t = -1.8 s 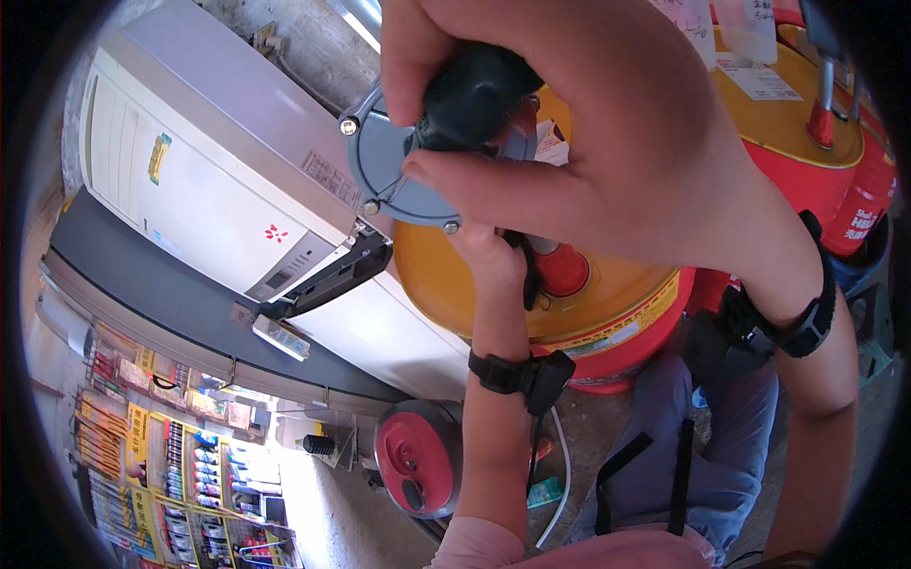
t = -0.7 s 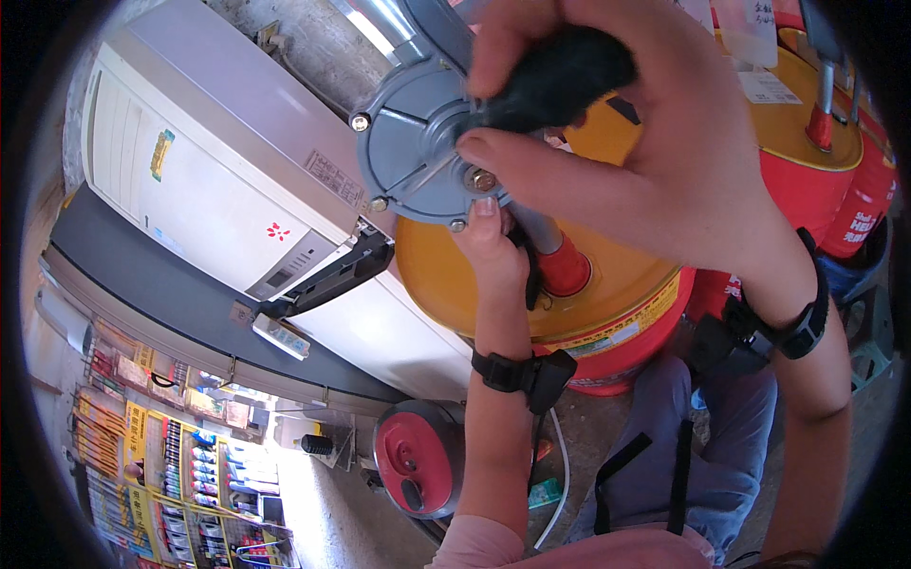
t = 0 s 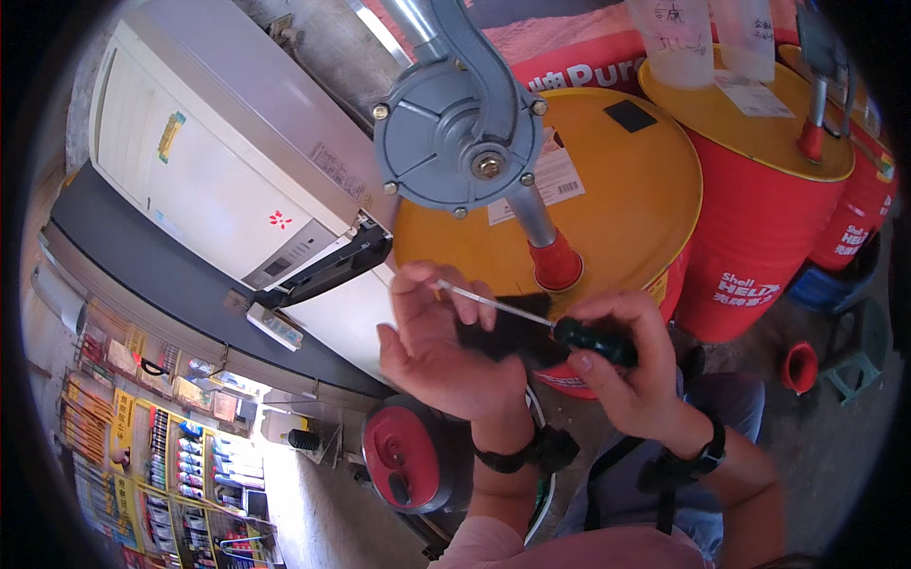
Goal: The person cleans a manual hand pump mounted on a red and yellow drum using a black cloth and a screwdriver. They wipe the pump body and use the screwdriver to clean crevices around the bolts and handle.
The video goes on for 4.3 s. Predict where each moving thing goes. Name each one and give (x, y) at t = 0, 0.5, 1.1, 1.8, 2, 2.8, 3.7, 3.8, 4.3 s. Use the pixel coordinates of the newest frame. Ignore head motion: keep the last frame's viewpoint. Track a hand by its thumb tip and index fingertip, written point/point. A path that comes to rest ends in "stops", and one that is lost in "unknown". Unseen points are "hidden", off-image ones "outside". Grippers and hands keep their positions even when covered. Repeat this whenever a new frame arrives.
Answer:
green-handled screwdriver: (555, 329) (469, 382) (435, 287) (463, 310) (471, 317) (495, 374) (572, 381) (577, 366) (579, 362)
black cloth: (505, 330) (514, 356) (421, 170) (428, 264) (503, 308) (517, 357) (524, 388) (526, 384) (527, 376)
left hand: (369, 329)/(427, 276) (363, 352)/(466, 355) (430, 272)/(476, 251) (448, 268)/(484, 261) (415, 288)/(464, 292) (428, 340)/(519, 304) (467, 354)/(466, 322) (458, 345)/(458, 317) (480, 341)/(474, 314)
right hand: (565, 361)/(578, 311) (512, 355)/(514, 306) (422, 201)/(409, 186) (449, 282)/(437, 257) (492, 307)/(485, 288) (553, 407)/(516, 384) (602, 381)/(582, 366) (618, 356)/(583, 350) (609, 398)/(601, 365)

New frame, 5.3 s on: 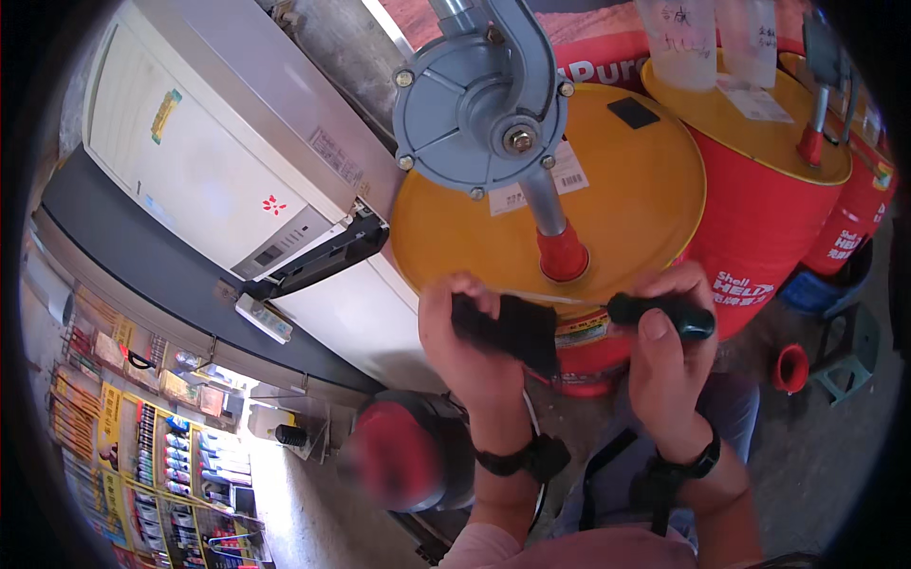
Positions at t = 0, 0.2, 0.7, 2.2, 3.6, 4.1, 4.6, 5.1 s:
green-handled screwdriver: (615, 307) (570, 241) (534, 176) (515, 180) (549, 202) (575, 298) (631, 243) (629, 239)
black cloth: (512, 330) (520, 274) (514, 249) (509, 263) hidden (516, 271) (476, 303) (483, 249)
left hand: (442, 291)/(456, 290) (488, 226)/(476, 212) (543, 239)/(469, 188) (542, 247)/(468, 198) (505, 239)/(440, 201) (478, 269)/(462, 250) (434, 270)/(420, 267) (417, 181)/(399, 199)
right hand: (646, 315)/(649, 284) (578, 278)/(623, 238) (543, 199)/(568, 164) (539, 215)/(537, 161) (560, 240)/(574, 192) (576, 324)/(593, 291) (635, 246)/(651, 233) (638, 239)/(651, 232)

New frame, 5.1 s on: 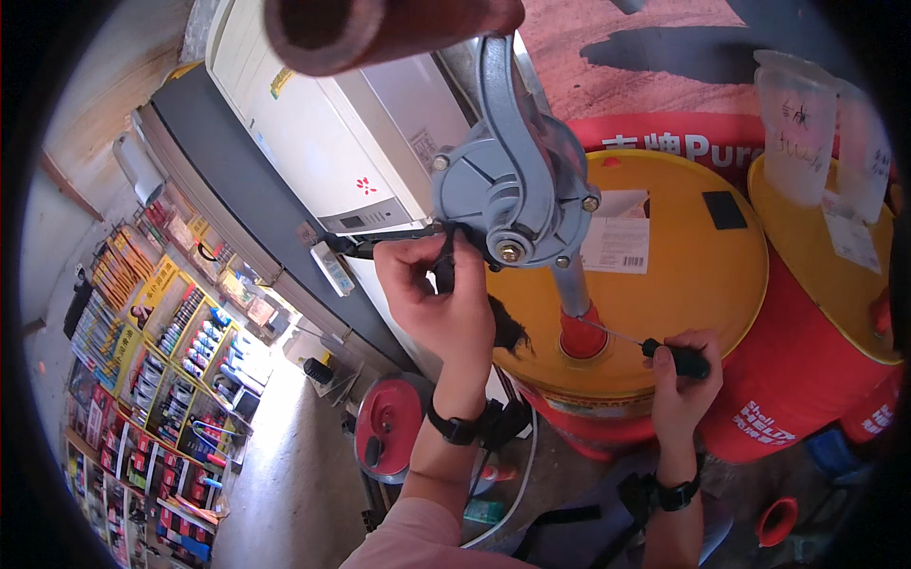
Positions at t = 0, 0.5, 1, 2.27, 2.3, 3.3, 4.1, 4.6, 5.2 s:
green-handled screwdriver: (648, 347) (596, 378) (593, 384) (543, 315) (543, 315) (546, 307) (554, 299) (569, 284) (562, 290)
black cloth: (491, 313) (494, 320) (503, 339) (507, 303) (507, 304) (520, 297) (522, 300) (514, 291) (514, 295)
left hand: (459, 237)/(437, 249) (446, 251)/(435, 251) (458, 291)/(461, 284) (467, 262)/(459, 237) (468, 264)/(458, 238) (484, 271)/(467, 244) (484, 277)/(469, 248) (479, 271)/(465, 242) (476, 268)/(461, 240)
right hand: (656, 350)/(672, 348) (598, 404)/(614, 382) (575, 406)/(592, 379) (536, 344)/(550, 311) (537, 344)/(550, 310) (547, 337)/(550, 298) (556, 331)/(564, 286) (580, 307)/(581, 273) (570, 313)/(576, 274)

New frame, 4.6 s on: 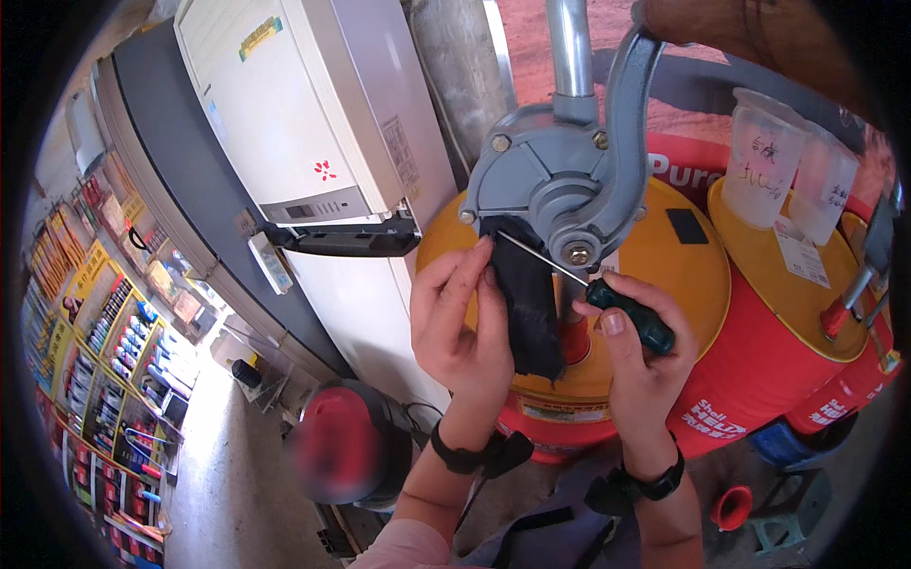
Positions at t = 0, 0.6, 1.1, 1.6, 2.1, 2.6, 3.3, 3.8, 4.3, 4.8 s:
green-handled screwdriver: (592, 290) (586, 296) (576, 294) (574, 308) (584, 291) (583, 289) (567, 331) (623, 357) (626, 380) (612, 395)
black cloth: (527, 296) (527, 300) (528, 297) (531, 303) (529, 302) (525, 300) (499, 331) (542, 362) (517, 393) (523, 384)
left hand: (484, 272)/(478, 240) (481, 269)/(474, 237) (482, 268)/(474, 236) (484, 274)/(476, 244) (484, 273)/(475, 243) (481, 275)/(473, 244) (463, 295)/(439, 274) (515, 333)/(507, 306) (493, 326)/(487, 330) (521, 342)/(509, 332)
right hand: (603, 314)/(605, 280) (591, 320)/(603, 281) (574, 325)/(589, 283) (572, 335)/(588, 295) (592, 315)/(595, 283) (592, 312)/(598, 278) (578, 346)/(580, 317) (661, 365)/(636, 342) (669, 381)/(639, 365) (633, 410)/(629, 384)

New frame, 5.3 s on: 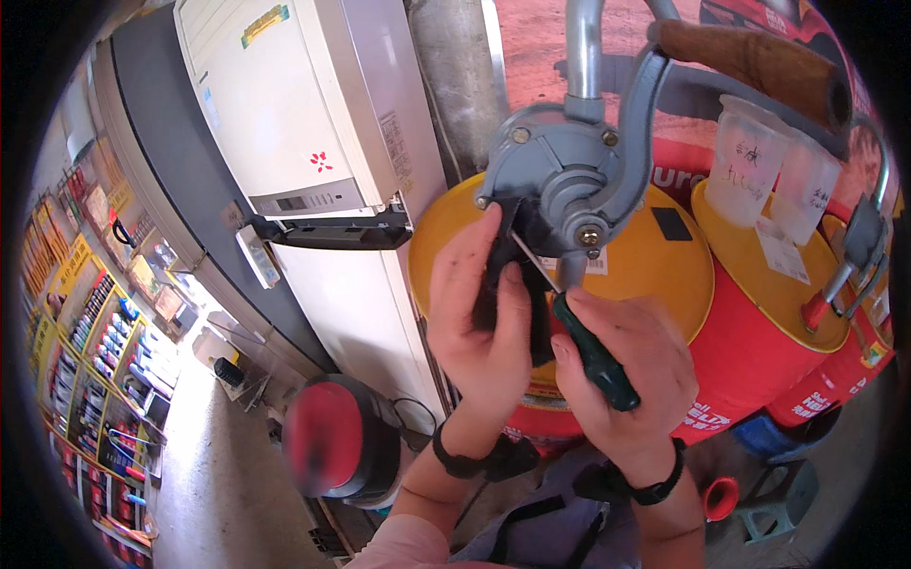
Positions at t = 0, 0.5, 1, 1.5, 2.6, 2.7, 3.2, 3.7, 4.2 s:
green-handled screwdriver: (562, 303) (589, 245) (592, 230) (584, 198) (627, 398) (616, 405) (614, 384) (595, 246) (533, 111)
black cloth: (524, 277) (563, 266) (537, 253) (545, 257) (546, 378) (545, 392) (549, 350) (584, 276) (589, 281)
left hand: (510, 272)/(495, 212) (560, 291)/(520, 215) (540, 284)/(501, 214) (574, 282)/(518, 211) (531, 358)/(527, 329) (530, 367)/(526, 342) (540, 342)/(523, 291) (583, 304)/(540, 220) (583, 311)/(558, 229)
right hand: (563, 345)/(579, 300) (637, 298)/(598, 255) (611, 267)/(599, 230) (609, 221)/(579, 195) (620, 417)/(628, 397) (614, 421)/(623, 403) (609, 399)/(621, 380) (597, 278)/(601, 245) (509, 82)/(552, 52)

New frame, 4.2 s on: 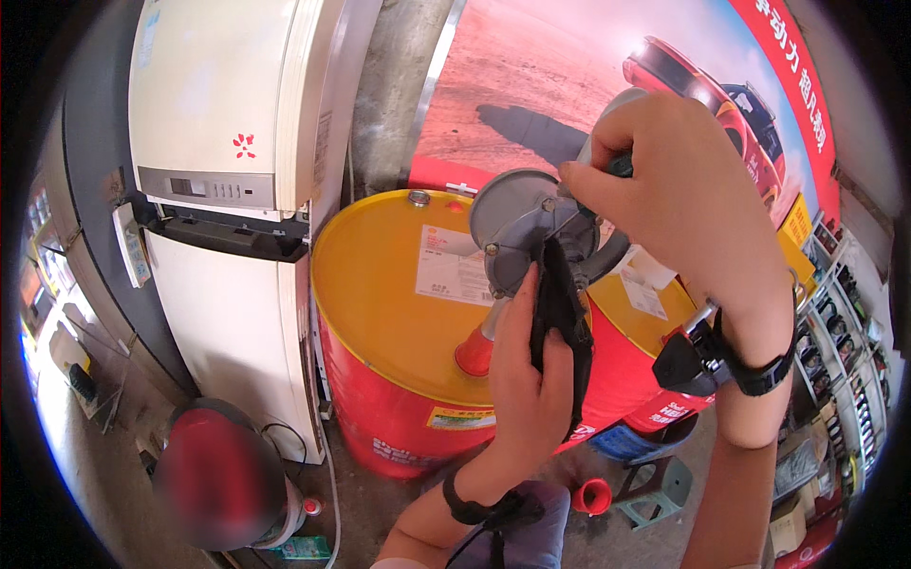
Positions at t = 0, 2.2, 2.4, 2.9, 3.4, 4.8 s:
green-handled screwdriver: (591, 199) (546, 252) (587, 286) (622, 417) (612, 451) (576, 452)
black cloth: (561, 320) (574, 309) (551, 341) (497, 401) (514, 443) (505, 420)
left hand: (553, 343)/(537, 277) (585, 338)/(557, 280) (558, 358)/(542, 309) (479, 404)/(488, 379) (498, 450)/(511, 421) (500, 395)/(520, 364)
right hand: (583, 171)/(621, 165) (610, 295)/(583, 260) (630, 320)/(608, 282) (615, 437)/(626, 404) (611, 464)/(613, 437) (567, 466)/(583, 445)

